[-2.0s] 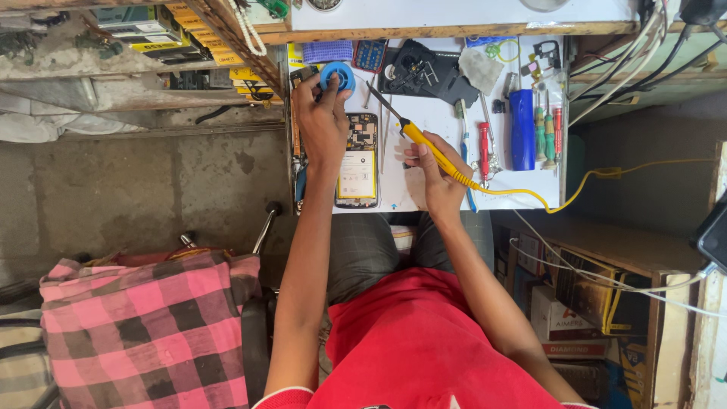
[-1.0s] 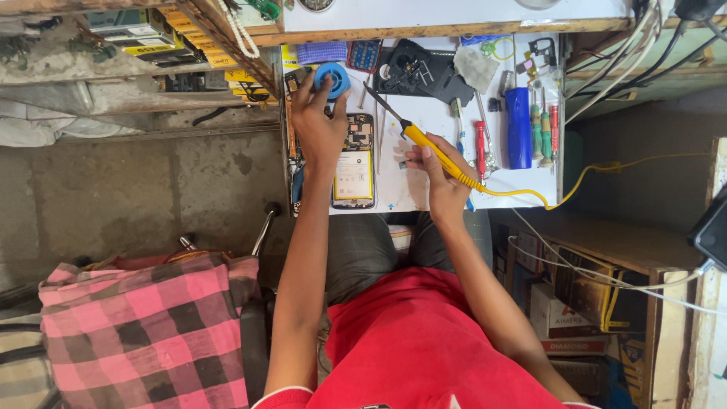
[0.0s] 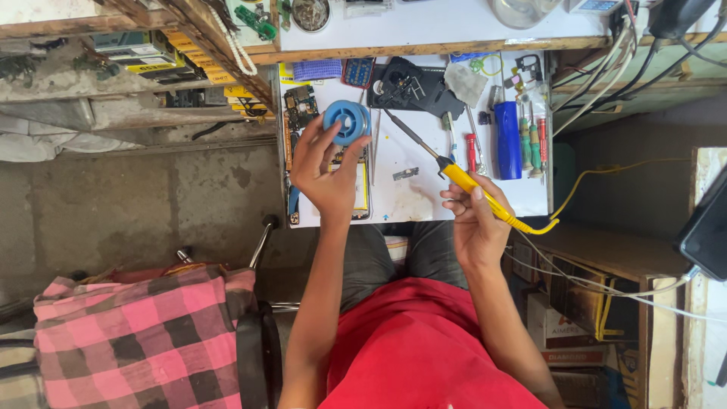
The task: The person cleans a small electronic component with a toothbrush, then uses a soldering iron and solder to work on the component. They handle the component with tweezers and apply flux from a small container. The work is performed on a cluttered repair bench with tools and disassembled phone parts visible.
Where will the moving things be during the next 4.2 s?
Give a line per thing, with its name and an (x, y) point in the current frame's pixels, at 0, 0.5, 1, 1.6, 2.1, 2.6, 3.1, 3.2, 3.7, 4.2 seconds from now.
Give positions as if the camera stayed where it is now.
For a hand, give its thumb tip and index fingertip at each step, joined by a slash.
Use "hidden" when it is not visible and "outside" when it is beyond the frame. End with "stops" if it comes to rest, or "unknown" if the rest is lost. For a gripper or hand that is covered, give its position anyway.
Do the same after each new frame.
left hand: (365, 140)/(339, 123) (367, 151)/(340, 133) (374, 153)/(347, 134) stops

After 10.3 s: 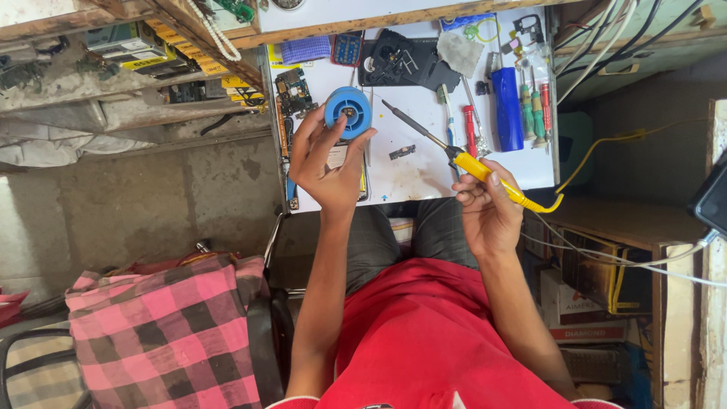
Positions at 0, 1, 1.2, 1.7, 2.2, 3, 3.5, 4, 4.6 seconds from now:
left hand: (371, 133)/(346, 115) (369, 135)/(329, 109) stops

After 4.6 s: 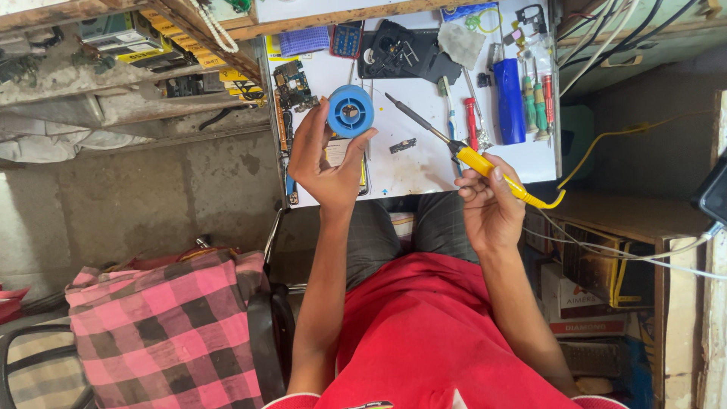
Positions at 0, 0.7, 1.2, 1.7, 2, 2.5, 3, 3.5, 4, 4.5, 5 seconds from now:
yellow soldering iron: (466, 155) (464, 160) (456, 166) (454, 165) (454, 166) (456, 164) (454, 166) stops
left hand: (371, 131)/(327, 101) (351, 127)/(315, 97) stops
right hand: (498, 171)/(487, 155) (492, 178)/(484, 157) (476, 189)/(475, 166) stops

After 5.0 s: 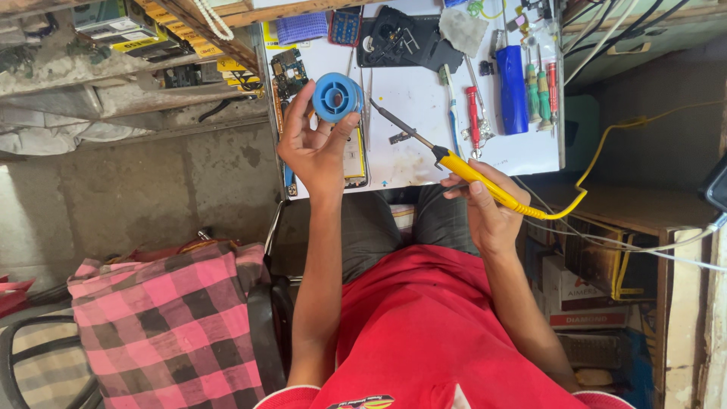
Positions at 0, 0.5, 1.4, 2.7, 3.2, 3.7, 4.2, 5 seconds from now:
blue solder wire spool: (336, 97) (336, 97) (340, 99) (341, 101) (339, 100) (340, 100) (310, 93) (331, 61)
yellow soldering iron: (451, 161) (450, 161) (464, 156) (457, 159) (458, 158) (457, 159) (497, 154) (559, 149)
left hand: (356, 117)/(314, 84) (355, 117)/(313, 84) (358, 119)/(318, 85) (359, 120)/(319, 87) (359, 120)/(318, 87) (359, 119)/(318, 86) (328, 107)/(288, 84) (348, 72)/(318, 45)

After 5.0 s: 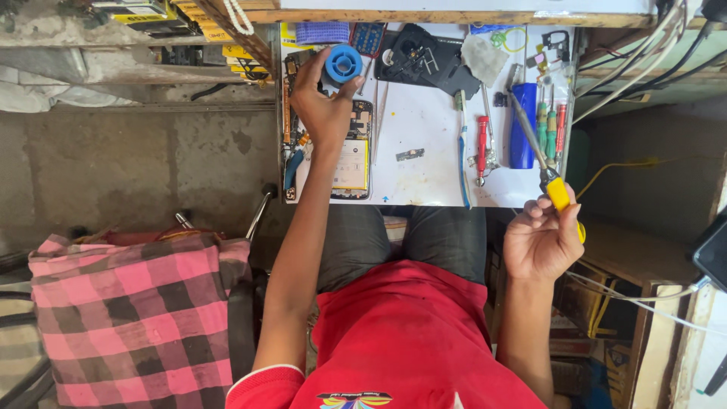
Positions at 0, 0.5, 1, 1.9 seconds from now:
yellow soldering iron: (553, 185) (554, 186) (551, 185) (528, 176)
left hand: (358, 78)/(332, 47) (355, 78)/(331, 48) (346, 90)/(321, 69) (382, 204)/(391, 219)
right hand: (582, 208)/(564, 190) (582, 208)/(564, 188) (578, 203)/(561, 183) (553, 196)/(548, 182)

